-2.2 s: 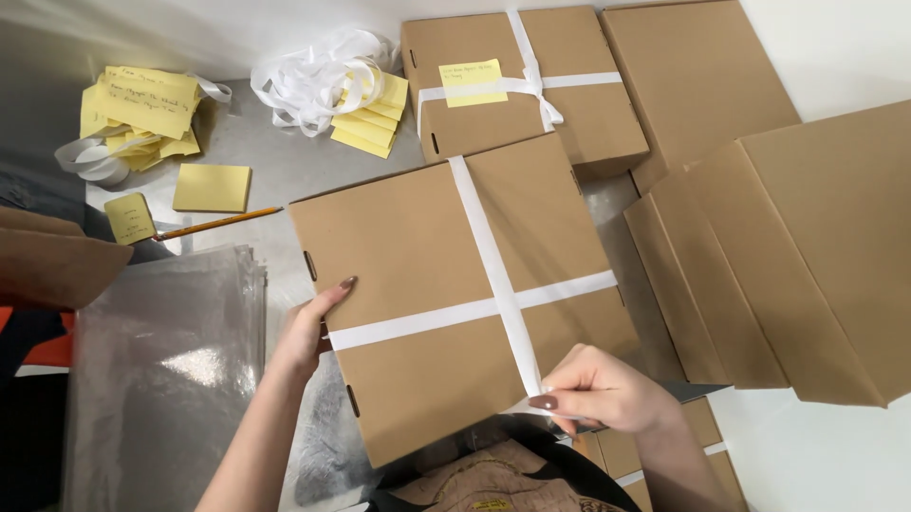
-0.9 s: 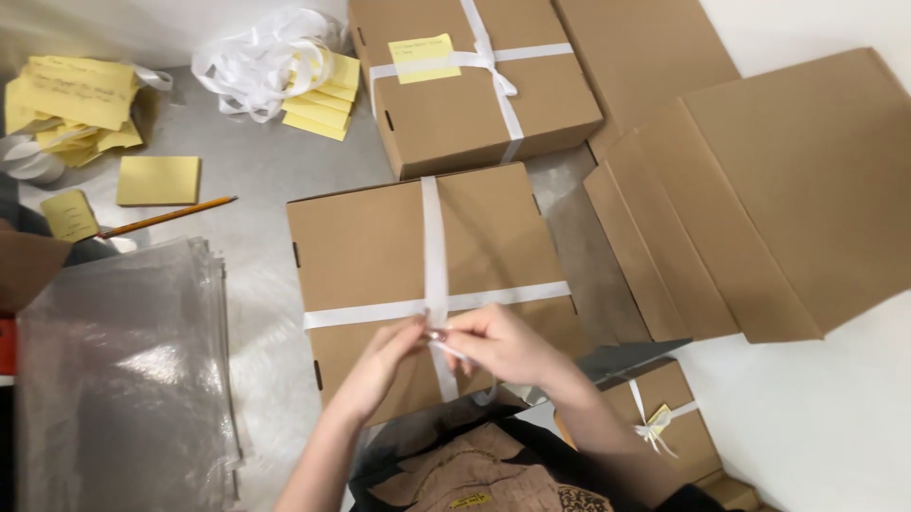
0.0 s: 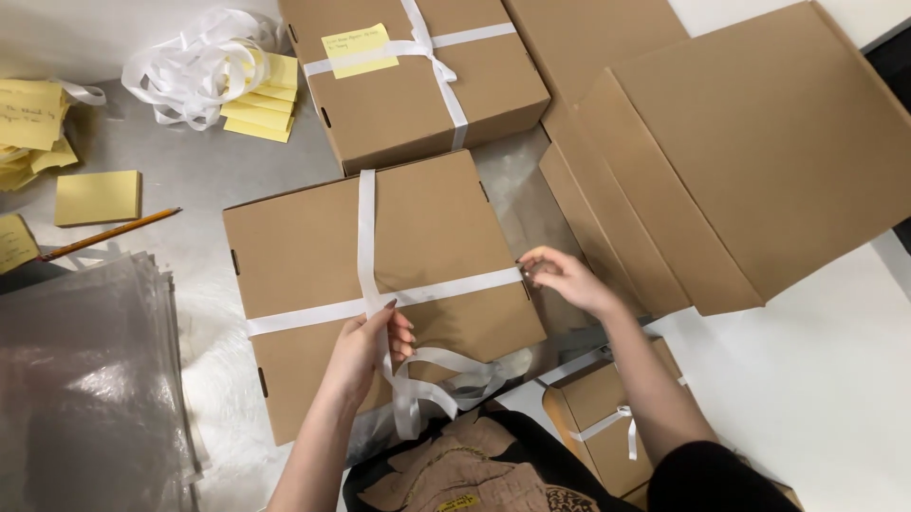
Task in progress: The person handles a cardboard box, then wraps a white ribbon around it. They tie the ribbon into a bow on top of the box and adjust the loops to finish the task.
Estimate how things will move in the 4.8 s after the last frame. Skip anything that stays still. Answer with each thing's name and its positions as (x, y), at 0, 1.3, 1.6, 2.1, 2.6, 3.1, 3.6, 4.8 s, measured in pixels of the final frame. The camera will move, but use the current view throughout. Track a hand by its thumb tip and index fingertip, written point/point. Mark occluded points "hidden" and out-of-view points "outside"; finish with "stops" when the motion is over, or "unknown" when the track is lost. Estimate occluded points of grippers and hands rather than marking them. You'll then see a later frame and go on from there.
white ribbon: (374, 306) (381, 292) (380, 285) (383, 278) (383, 289) (382, 302) (364, 308) (370, 325)
left hand: (394, 304)/(407, 326) (399, 308)/(418, 330) (399, 307)/(417, 328) (402, 310)/(421, 328) (401, 306)/(418, 323) (399, 324)/(412, 350) (388, 326)/(405, 352) (399, 349)/(390, 389)
right hand: (535, 279)/(521, 260) (514, 247)/(512, 242) (504, 222)/(503, 216) (489, 188)/(488, 182) (450, 357)/(447, 326) (467, 348)/(458, 352) (431, 360)/(444, 382) (462, 279)/(469, 277)

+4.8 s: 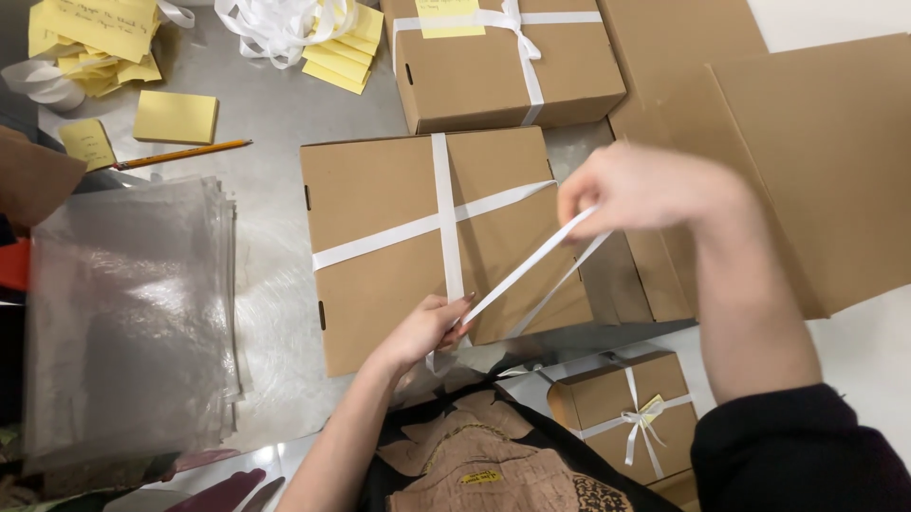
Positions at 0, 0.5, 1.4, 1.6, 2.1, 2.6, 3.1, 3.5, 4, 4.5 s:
white ribbon: (463, 270) (468, 238) (462, 215) (459, 210) (455, 207) (441, 207) (439, 211) (442, 214) (450, 225) (457, 221)
left hand: (477, 301)/(465, 337) (463, 313)/(455, 336) (334, 277)/(310, 259) (335, 267)/(318, 274) (335, 239)/(324, 251) (332, 229)/(310, 246) (335, 228)/(324, 248) (338, 229)/(327, 245) (331, 223)/(329, 239) (365, 224)/(345, 225)
right hand: (576, 235)/(577, 236) (524, 123)/(516, 58) (452, 220)/(449, 241) (455, 222)/(454, 240) (448, 224)/(453, 242) (547, 193)/(545, 185) (565, 189)/(568, 179) (569, 191)/(570, 186) (578, 209)/(572, 213) (502, 235)/(504, 226)

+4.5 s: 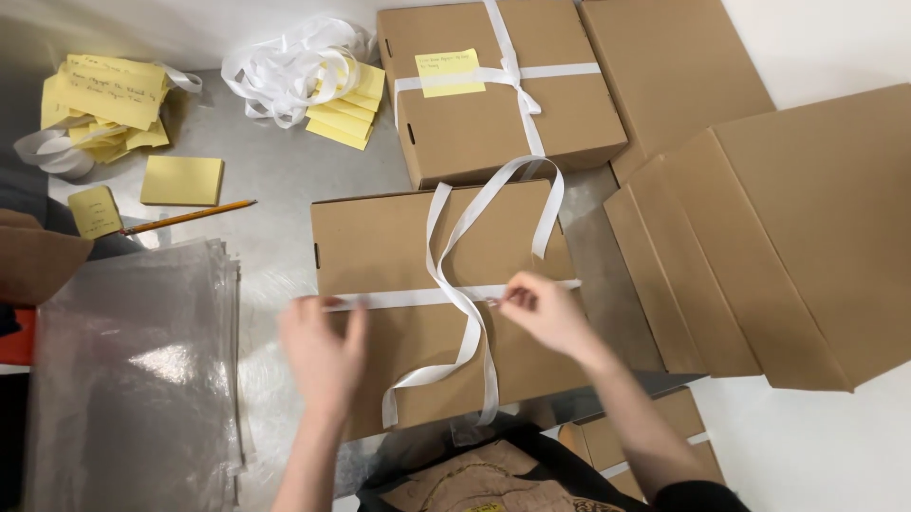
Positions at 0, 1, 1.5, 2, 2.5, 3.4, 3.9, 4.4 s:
brown cardboard box: (453, 307) (453, 307) (453, 307) (453, 307) (432, 317) (439, 314) stops
white ribbon: (455, 294) (447, 301) (451, 307) (452, 307) (444, 306) stops
left hand: (361, 305)/(341, 307) (441, 420)/(424, 442) (435, 427)/(410, 457) (453, 457)/(432, 478) (447, 465)/(425, 482) (425, 334)/(421, 342) (429, 329)/(408, 329) (440, 333)/(409, 329)
right hand: (502, 309)/(503, 299) (434, 229)/(451, 244) (447, 195)/(463, 212) (436, 178)/(450, 195) (437, 182)/(446, 199) (446, 183)/(457, 190) (415, 207)/(427, 208) (415, 203)/(429, 206)

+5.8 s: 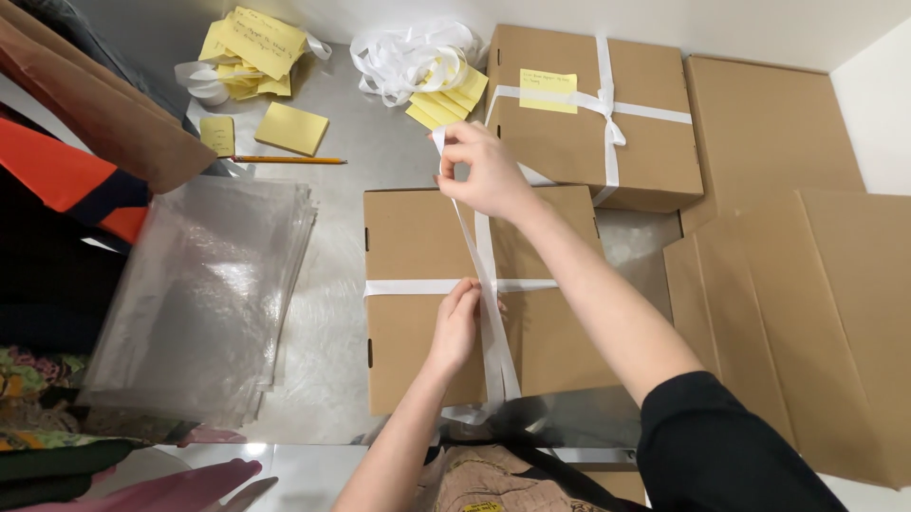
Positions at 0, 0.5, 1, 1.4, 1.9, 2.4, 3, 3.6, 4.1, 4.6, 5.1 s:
left hand: (478, 290)/(496, 298) (481, 283)/(481, 307) (479, 278)/(483, 310) (482, 290)/(493, 307) (485, 289)/(477, 319) (479, 297)/(476, 323) (471, 310)/(456, 332) (463, 335)/(461, 347) (462, 333)/(458, 345) (476, 324)/(469, 338) (474, 347)/(473, 352)
right hand: (437, 180)/(452, 181) (421, 201)/(439, 197) (506, 297)/(486, 273) (483, 284)/(485, 278) (510, 278)/(513, 273) (572, 222)/(587, 232) (608, 156)/(618, 159) (547, 162)/(558, 158) (538, 167)/(550, 165) (532, 214)/(534, 214) (479, 322)/(475, 318)

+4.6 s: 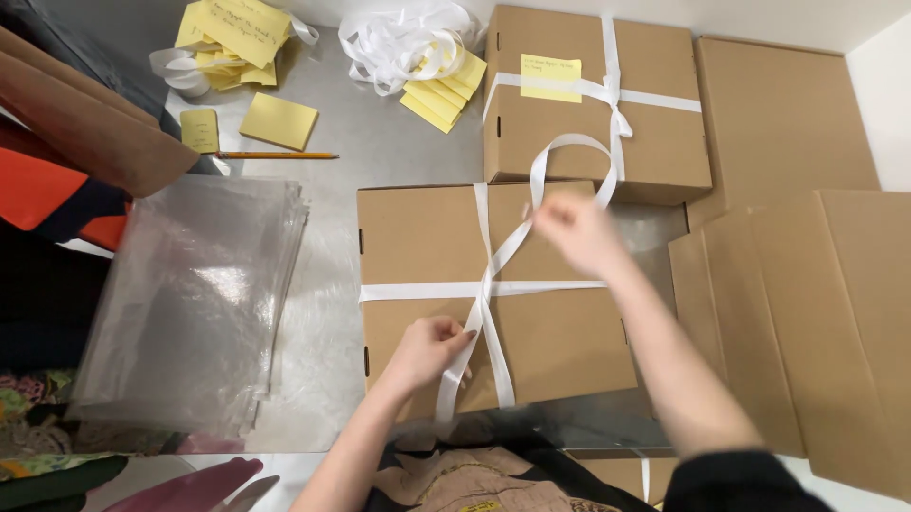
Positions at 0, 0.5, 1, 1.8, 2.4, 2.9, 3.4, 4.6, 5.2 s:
white ribbon: (484, 289) (480, 297) (497, 299) (497, 289) (501, 273) (521, 261) (525, 249) (513, 246) (511, 250)
left hand: (476, 339)/(470, 352) (476, 367)/(474, 370) (470, 337)/(478, 330) (489, 299)/(498, 302) (488, 285)/(487, 288) (512, 276)/(510, 279) (528, 260)/(526, 263) (524, 253)/(533, 250) (519, 253)/(522, 257)
right hand: (534, 220)/(537, 219) (479, 335)/(476, 330) (497, 305)/(495, 306) (529, 274)/(525, 256) (545, 230)/(549, 227) (573, 235)/(580, 229) (557, 217)/(562, 213) (530, 211)/(528, 206) (682, 201)/(702, 169)

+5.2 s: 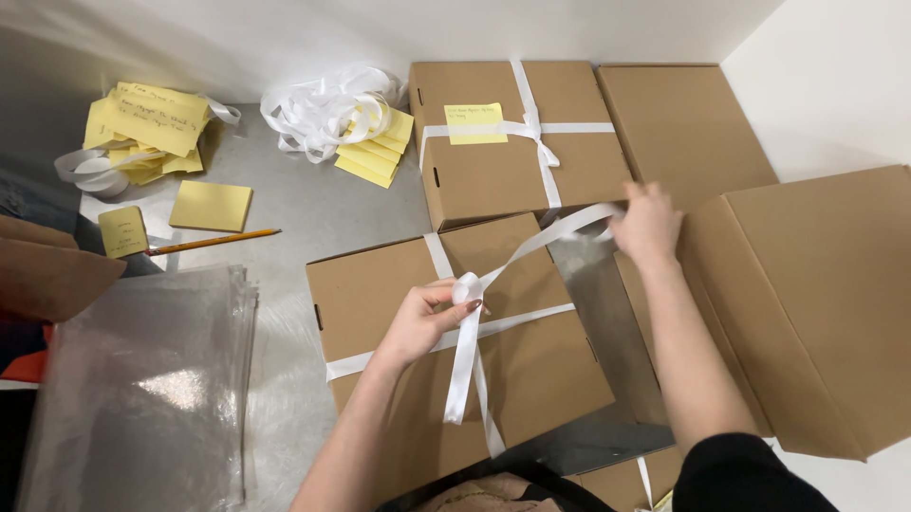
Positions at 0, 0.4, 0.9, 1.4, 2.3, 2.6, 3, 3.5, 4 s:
white ribbon: (471, 299) (476, 301) (473, 303) (471, 303) (471, 304) (470, 304) (470, 313) (466, 318) (461, 318)
left hand: (479, 309)/(483, 312) (482, 312)/(484, 316) (481, 313)/(483, 317) (482, 311)/(488, 297) (481, 306)/(483, 300) (476, 302)/(477, 301) (447, 317)/(454, 330) (442, 350)/(448, 360) (442, 353)/(445, 361)
right hand: (616, 220)/(626, 189) (513, 295)/(490, 254) (505, 262)/(505, 254) (474, 282)/(480, 296) (465, 293)/(470, 297) (472, 282)/(464, 289) (479, 266)/(470, 273) stops

